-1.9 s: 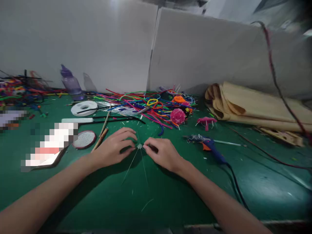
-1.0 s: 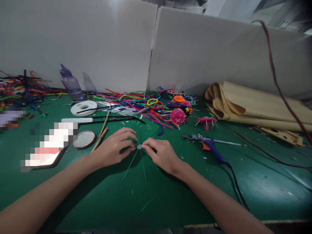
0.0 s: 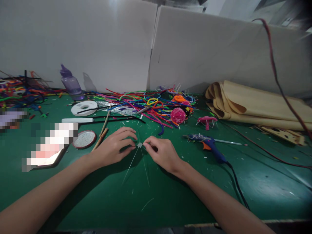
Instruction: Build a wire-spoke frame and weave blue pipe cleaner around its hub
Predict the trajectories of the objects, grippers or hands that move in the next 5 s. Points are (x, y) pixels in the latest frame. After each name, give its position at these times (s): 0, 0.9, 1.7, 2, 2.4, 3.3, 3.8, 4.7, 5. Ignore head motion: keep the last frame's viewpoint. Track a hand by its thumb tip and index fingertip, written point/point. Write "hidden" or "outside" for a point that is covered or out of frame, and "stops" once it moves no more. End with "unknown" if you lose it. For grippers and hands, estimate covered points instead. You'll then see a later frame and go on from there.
left hand: (133, 147)/(136, 148) (134, 148)/(136, 149) (133, 148)/(135, 149) (133, 147)/(135, 150) (133, 148)/(135, 150) (133, 147)/(135, 149) (129, 139)/(133, 135) (128, 143)/(133, 140) (126, 142)/(130, 144)
right hand: (146, 143)/(144, 145) (145, 145)/(144, 147) (145, 145)/(144, 148) (145, 145)/(145, 147) (145, 145)/(145, 147) (147, 142)/(147, 144) (159, 127)/(159, 134) (151, 133)/(150, 142) (152, 132)/(152, 141)

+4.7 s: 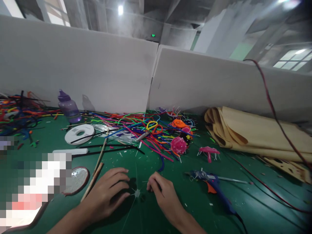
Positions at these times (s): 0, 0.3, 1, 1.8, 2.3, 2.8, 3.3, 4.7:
thin wire-spoke frame with glued hub: (137, 193) (138, 188) (137, 180) (140, 203) (140, 200) (140, 200) (140, 202) (141, 202)
left hand: (125, 191)/(131, 187) (123, 191)/(127, 193) (125, 187)/(127, 192) (126, 210)/(133, 203) (126, 210)/(133, 203) (126, 211)/(133, 203) (126, 211)/(134, 203) (128, 208)/(135, 204)
right hand: (151, 178)/(149, 188) (153, 179)/(152, 190) (173, 167)/(169, 172) (149, 194)/(154, 201) (145, 196)/(149, 201) (144, 196)/(149, 201) (143, 196)/(153, 204) (144, 196)/(152, 205)

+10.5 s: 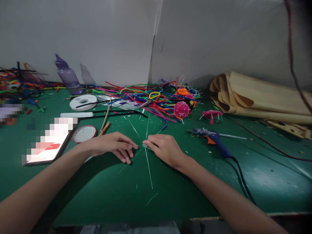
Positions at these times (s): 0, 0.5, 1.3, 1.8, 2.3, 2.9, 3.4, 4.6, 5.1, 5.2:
right hand: (145, 141)/(150, 147) (147, 138)/(153, 146) (147, 137)/(153, 145) (147, 138)/(153, 145) (147, 138)/(152, 145) (148, 137)/(153, 143) (147, 139)/(151, 143) (169, 119)/(169, 126) (157, 131)/(156, 134) (154, 138)/(152, 138)

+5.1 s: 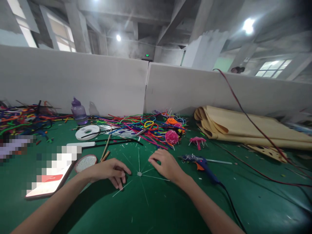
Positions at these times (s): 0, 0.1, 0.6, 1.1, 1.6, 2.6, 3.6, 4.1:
left hand: (127, 176)/(132, 174) (128, 172)/(133, 173) (133, 169)/(135, 166) (135, 181)/(134, 177) (132, 177)/(135, 176) (143, 195)/(142, 192) (145, 195)/(145, 181) (142, 189)/(143, 181)
right hand: (151, 159)/(150, 162) (149, 166)/(147, 166) (149, 172)/(144, 169) stops

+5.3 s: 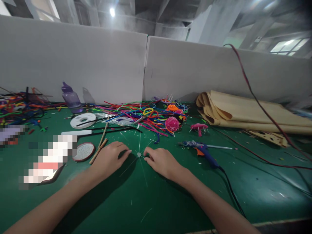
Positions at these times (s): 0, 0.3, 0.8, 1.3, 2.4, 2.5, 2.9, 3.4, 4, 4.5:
thin wire-spoke frame with glued hub: (139, 155) (140, 153) (138, 150) (133, 150) (133, 153) (132, 153) (133, 153) (134, 150) (136, 154) (137, 155)
left hand: (130, 151)/(129, 153) (130, 147)/(131, 151) (132, 152)/(138, 149) (134, 149)/(136, 157) (135, 151)/(135, 160) (136, 152)/(134, 160) (135, 152)/(134, 161) (134, 149)/(136, 156) (136, 152)/(136, 161) (137, 154)/(139, 162)
right hand: (147, 158)/(146, 156) (149, 155)/(149, 158) (147, 152)/(146, 153) (143, 154)/(143, 153) (142, 158)/(145, 165) (142, 158)/(145, 165) (141, 159)/(144, 166) (143, 157)/(146, 164) (140, 153)/(140, 158) (140, 155)/(141, 157)

